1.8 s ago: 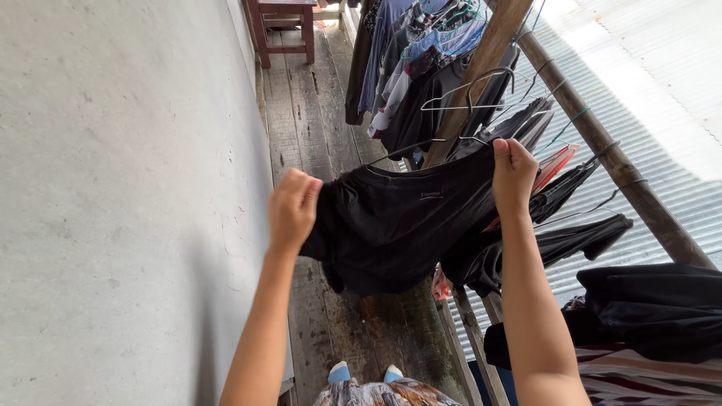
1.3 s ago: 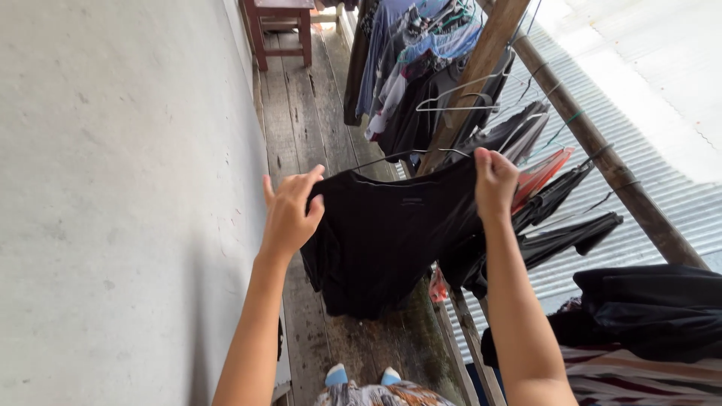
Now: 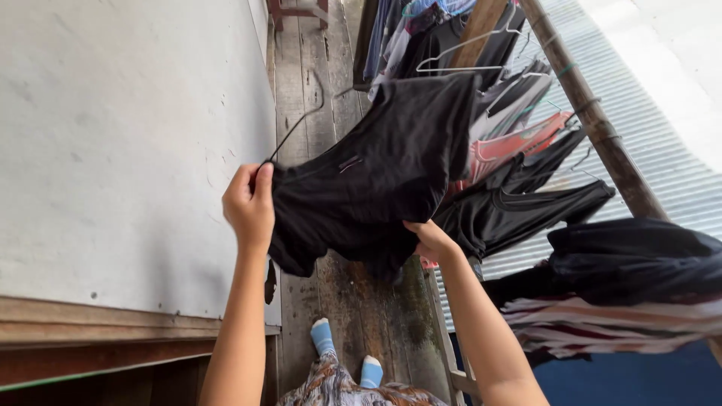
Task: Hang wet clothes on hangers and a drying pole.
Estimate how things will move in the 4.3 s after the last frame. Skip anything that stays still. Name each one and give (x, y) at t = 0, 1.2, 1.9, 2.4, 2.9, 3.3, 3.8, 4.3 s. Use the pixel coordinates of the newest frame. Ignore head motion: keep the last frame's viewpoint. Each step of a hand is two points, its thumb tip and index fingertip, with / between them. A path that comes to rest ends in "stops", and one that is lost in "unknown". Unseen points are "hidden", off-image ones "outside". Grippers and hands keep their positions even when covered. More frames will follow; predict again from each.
black shirt: (367, 186) (460, 257) (524, 236) (573, 204) (557, 198) (554, 172) (546, 184) (526, 196)
black wire hanger: (329, 104) (511, 200) (591, 196) (652, 160) (617, 128) (610, 115) (606, 139) (613, 138)
left hand: (268, 164)/(269, 176) (401, 213)/(391, 225) (471, 227)/(463, 233) (523, 217)/(516, 222) (518, 194)/(508, 201) (515, 189)/(507, 197) (511, 202)/(502, 209) (511, 210)/(517, 201)
right hand: (404, 220)/(402, 213) (514, 256)/(497, 239) (520, 240)/(518, 232) (539, 221)/(543, 221) (522, 238)/(546, 245) (532, 214)/(517, 217) (541, 203)/(533, 204) (532, 210)/(537, 208)

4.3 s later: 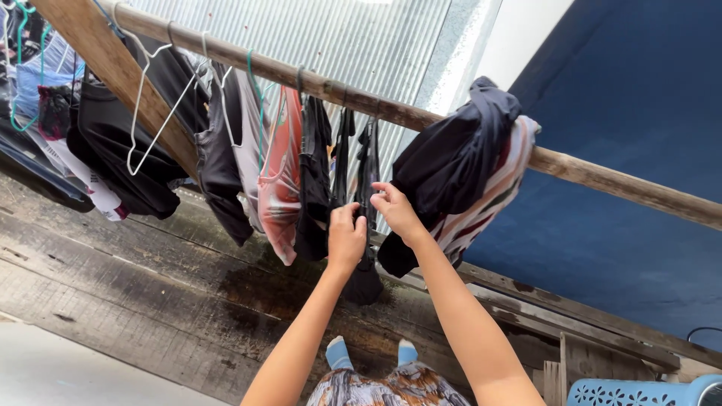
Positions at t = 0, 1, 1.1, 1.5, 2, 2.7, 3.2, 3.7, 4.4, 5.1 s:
black shirt: (365, 214) (370, 167) stops
black wire hanger: (371, 130) (448, 140) (448, 140) (448, 140) (448, 140) (448, 140) hidden hidden hidden hidden
navy garment: (463, 152) (481, 148) (486, 143) (519, 137) (566, 185) (597, 176) (597, 176) (597, 176) (597, 176) hidden
maroon and white striped garment: (494, 194) (494, 194) (494, 194) (494, 194) (508, 251) (540, 203) stops
gray and pink patterned garment: hidden (481, 147) (481, 147) (481, 147) (481, 147) (466, 143) (506, 177) (444, 249) (393, 356) (236, 373)
left hand: (362, 216)/(356, 203) (464, 183)/(458, 169) (476, 185)/(474, 174) (503, 186)/(499, 178) (489, 179)/(478, 166) (457, 152)/(453, 144) (455, 173)/(451, 148) (366, 274)/(357, 255) (367, 373)/(324, 342) (236, 391)/(192, 340)
right hand: (372, 196)/(371, 185) (490, 158)/(509, 115) (497, 155)/(514, 119) (536, 144)/(548, 118) (557, 172)/(572, 136) (475, 176)/(482, 131) (473, 162)/(492, 121) (446, 168)/(447, 158) (393, 287)/(356, 272) (229, 278)/(208, 277)

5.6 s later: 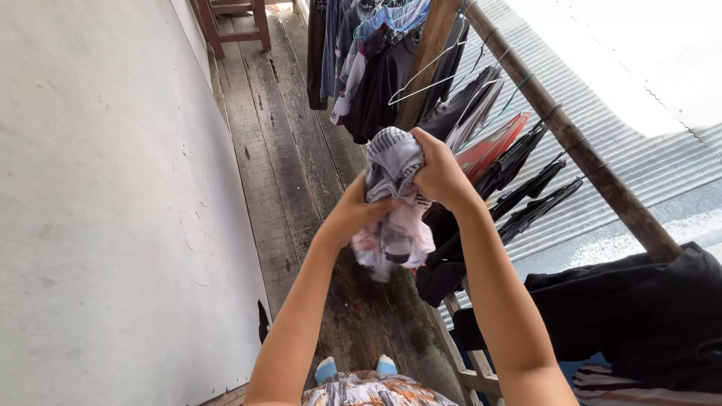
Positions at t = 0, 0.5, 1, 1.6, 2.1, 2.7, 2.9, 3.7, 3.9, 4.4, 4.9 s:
gray and pink patterned garment: (393, 197) (400, 185) (392, 159) (364, 164) (362, 175) (349, 166) (351, 163) (354, 169) (358, 163) (370, 166) (340, 163)
left hand: (400, 203)/(391, 170) (399, 166)/(398, 147) (389, 169)/(389, 160) (379, 170)/(365, 149) (349, 168)/(345, 152) (365, 179)/(368, 162) (363, 183)/(369, 169) (371, 170)/(371, 165) (371, 173)/(376, 168) (377, 181)/(387, 179) (334, 153)/(338, 155)
right hand: (409, 168)/(402, 140) (411, 180)/(406, 143) (416, 181)/(410, 120) (400, 179)/(411, 162) (430, 165)/(414, 159) (378, 180)/(383, 144) (374, 203)/(371, 178) (377, 184)/(389, 155) (380, 191)/(385, 166) (391, 221)/(375, 203) (396, 198)/(398, 172)

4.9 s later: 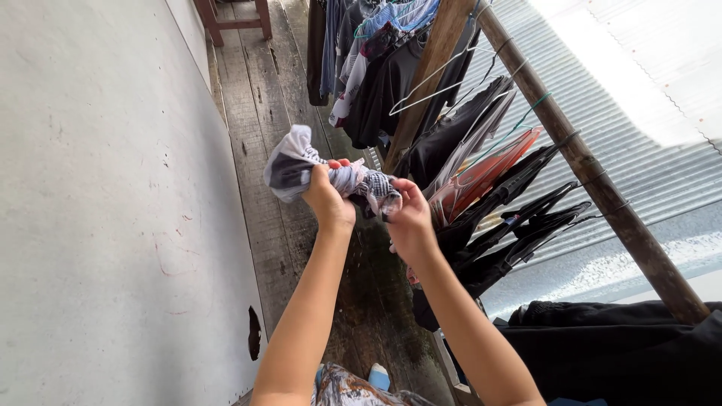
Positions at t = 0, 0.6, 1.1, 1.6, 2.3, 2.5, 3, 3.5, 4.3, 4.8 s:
gray and pink patterned garment: (333, 177) (339, 172) (359, 167) (339, 172) (343, 163) (346, 161) (373, 169) (358, 157) (363, 155) (367, 161)
left hand: (328, 166)/(332, 168) (350, 168)/(354, 163) (367, 180)/(374, 177) (338, 162)/(338, 164) (360, 167)/(362, 164) (362, 168)/(370, 171) (377, 182)/(382, 178) (370, 151)/(375, 152) (373, 165)/(377, 160) (378, 168)/(382, 161)
right hand: (391, 214)/(396, 186) (368, 183)/(375, 150) (377, 219)/(361, 186) (368, 198)/(387, 165) (369, 179)/(378, 158) (362, 198)/(366, 165) (370, 231)/(363, 209) (369, 212)/(374, 172) (362, 201)/(367, 173) (366, 221)/(362, 189)

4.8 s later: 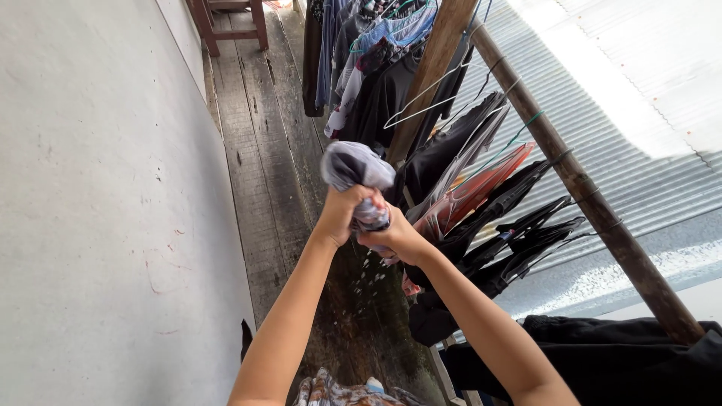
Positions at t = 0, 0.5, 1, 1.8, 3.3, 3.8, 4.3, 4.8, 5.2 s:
gray and pink patterned garment: (361, 183) (342, 200) (402, 257) (357, 235) (363, 273) (393, 274) (352, 276) (347, 253) (357, 267)
left hand: (372, 190)/(376, 183) (347, 178)/(348, 177) (391, 223)/(362, 189) (315, 195)/(321, 199) (321, 274)/(347, 200) (378, 260)/(368, 247) (360, 235)/(360, 200) (337, 238)/(343, 198) (327, 228)/(326, 224)
right hand: (360, 243)/(356, 209) (401, 189)/(396, 182) (398, 167)/(390, 170) (417, 203)/(398, 179) (395, 229)/(388, 223) (412, 226)/(388, 218) (378, 278)/(376, 254) (359, 254)/(357, 238) (400, 192)/(384, 189)

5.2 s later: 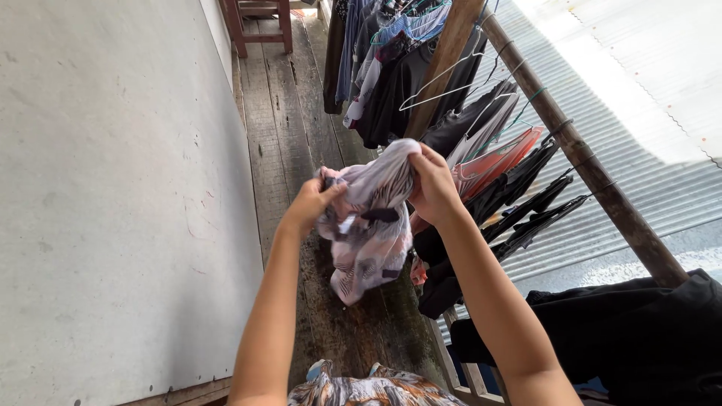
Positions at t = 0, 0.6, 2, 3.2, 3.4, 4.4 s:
gray and pink patterned garment: (370, 220) (410, 188) (347, 217) (381, 197) (367, 200) (357, 194)
left hand: (345, 185)/(343, 186) (378, 184)/(389, 194) (354, 193)/(360, 167) (388, 148)/(400, 143) (367, 156)/(372, 138) (356, 147)/(381, 153)
right hand: (412, 148)/(398, 146) (452, 145)/(435, 141) (364, 208)/(362, 199) (387, 209)/(385, 191) (394, 194)/(389, 189) (376, 197)/(373, 178)

